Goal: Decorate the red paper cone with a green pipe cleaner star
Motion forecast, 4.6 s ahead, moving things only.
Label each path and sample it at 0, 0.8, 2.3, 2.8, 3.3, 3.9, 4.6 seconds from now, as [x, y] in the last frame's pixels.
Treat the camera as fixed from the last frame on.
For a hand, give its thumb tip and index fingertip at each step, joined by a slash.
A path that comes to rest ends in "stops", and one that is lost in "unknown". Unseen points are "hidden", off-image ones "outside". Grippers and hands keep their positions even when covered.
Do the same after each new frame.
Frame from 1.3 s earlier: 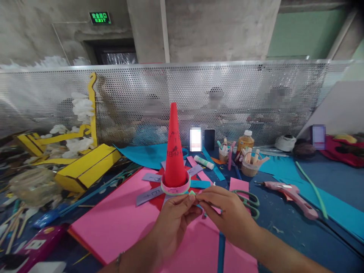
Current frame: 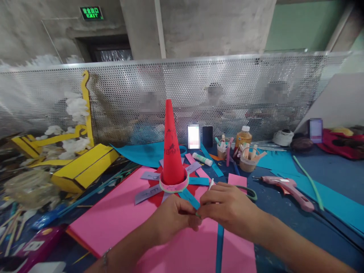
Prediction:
small green pipe cleaner: [197, 215] [196, 205] [191, 194] [197, 211] [196, 212] [195, 205] [196, 196]
left hand: [205, 223]/[200, 232] [205, 210]/[202, 215] [195, 193]/[193, 209] [205, 214]/[198, 225] [203, 219]/[199, 222] [203, 210]/[201, 215] [199, 198]/[200, 205]
right hand: [204, 207]/[200, 218] [203, 200]/[202, 207] [201, 200]/[196, 205] [201, 209]/[198, 213] [200, 208]/[200, 213] [204, 201]/[203, 209] [203, 197]/[194, 193]

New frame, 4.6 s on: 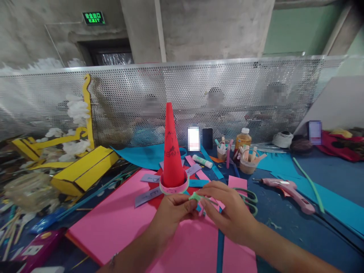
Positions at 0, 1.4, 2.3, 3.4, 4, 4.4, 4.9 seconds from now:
small green pipe cleaner: [196, 198] [201, 208] [200, 210] [200, 216] [198, 208] [203, 211] [198, 204]
left hand: [199, 200]/[200, 208] [203, 207]/[197, 209] [200, 206]/[194, 206] [202, 208]/[197, 212] [195, 195]/[190, 201] [203, 207]/[196, 209] [199, 200]/[198, 198]
right hand: [203, 200]/[194, 196] [198, 200]/[201, 205] [199, 203]/[204, 207] [201, 210]/[204, 213] [200, 201]/[202, 197] [201, 203]/[202, 199] [202, 202]/[197, 201]

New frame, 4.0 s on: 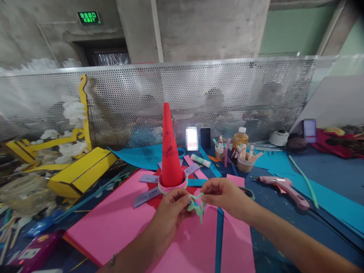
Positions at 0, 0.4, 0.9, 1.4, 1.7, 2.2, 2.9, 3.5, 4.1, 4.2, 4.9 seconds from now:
small green pipe cleaner: [197, 206] [201, 210] [197, 203] [193, 205] [195, 208] [196, 229] [194, 208] [192, 205] [194, 209] [194, 209] [194, 218]
left hand: [194, 194]/[188, 199] [201, 206]/[195, 207] [197, 199]/[196, 197] [194, 194]/[196, 200] [196, 197]/[197, 205] [205, 219]/[199, 228] [197, 197]/[194, 203] [197, 197]/[193, 198] [197, 197]/[195, 202] [198, 198]/[197, 204] [202, 205]/[200, 209]
right hand: [198, 200]/[201, 195] [199, 201]/[201, 198] [200, 201]/[195, 200] [201, 203]/[192, 205] [201, 202]/[196, 207] [198, 211]/[196, 219] [204, 198]/[204, 202] [202, 198]/[201, 201] [200, 197]/[200, 197] [200, 197]/[199, 197] [199, 200]/[200, 203]

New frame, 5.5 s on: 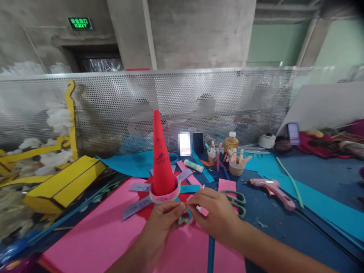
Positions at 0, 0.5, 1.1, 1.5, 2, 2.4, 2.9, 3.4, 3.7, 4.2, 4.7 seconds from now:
small green pipe cleaner: [185, 217] [179, 202] [181, 204] [184, 205] [185, 206] [184, 208] [185, 210] [187, 209] [184, 207] [188, 216] [188, 216]
left hand: [187, 205]/[189, 212] [180, 198]/[177, 199] [180, 199]/[177, 202] [185, 200]/[182, 209] [185, 201]/[184, 208] [186, 203]/[184, 207] [188, 205]/[186, 209] [187, 203]/[187, 210] [184, 200]/[186, 209] [191, 208]/[189, 216] [189, 206]/[189, 216]
right hand: [191, 205]/[188, 209] [190, 215]/[185, 194] [195, 211]/[186, 207] [197, 206]/[193, 201] [191, 203]/[193, 200] [198, 215]/[189, 209] [195, 208]/[191, 210] [189, 203]/[191, 203] [189, 200]/[192, 199] [193, 203]/[187, 202] [194, 203]/[192, 207]

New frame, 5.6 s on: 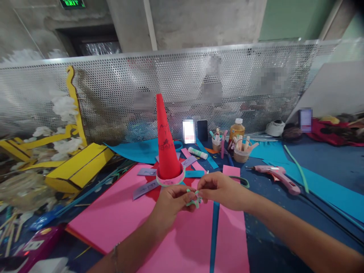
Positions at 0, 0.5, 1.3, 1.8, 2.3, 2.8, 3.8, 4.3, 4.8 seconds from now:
small green pipe cleaner: [195, 199] [194, 199] [192, 197] [192, 198] [191, 198] [190, 193] stops
left hand: [198, 192]/[196, 197] [197, 192]/[195, 195] [193, 188]/[188, 187] [195, 192]/[190, 191] [194, 190]/[189, 190] [192, 186]/[188, 185] [195, 190]/[189, 190] [194, 193]/[194, 190] [190, 186]/[186, 182]
right hand: [198, 195]/[199, 197] [196, 192]/[198, 196] [194, 193]/[192, 193] [190, 193]/[194, 194] [190, 195]/[196, 190] [191, 189]/[194, 188] [192, 196]/[193, 197] [196, 199]/[196, 199] [186, 199]/[192, 191]

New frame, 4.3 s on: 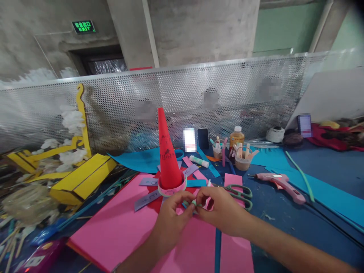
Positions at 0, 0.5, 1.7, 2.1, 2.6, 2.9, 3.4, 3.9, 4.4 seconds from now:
small green pipe cleaner: [192, 205] [190, 202] [189, 204] [196, 210] [194, 211] [198, 215] [187, 206] [189, 203] [194, 211]
left hand: [196, 203]/[196, 200] [191, 196]/[187, 192] [191, 203]/[186, 193] [188, 210]/[197, 210] [189, 221]/[203, 224] [185, 216]/[198, 222] [189, 204]/[184, 202] [193, 200]/[186, 200] [196, 207]/[189, 206]
right hand: [198, 210]/[198, 210] [187, 209]/[194, 201] [199, 209]/[198, 209] [199, 215]/[197, 215] [200, 219]/[198, 217] [198, 216]/[197, 215] [199, 210]/[196, 210] [197, 206]/[199, 208] [199, 215]/[198, 217]

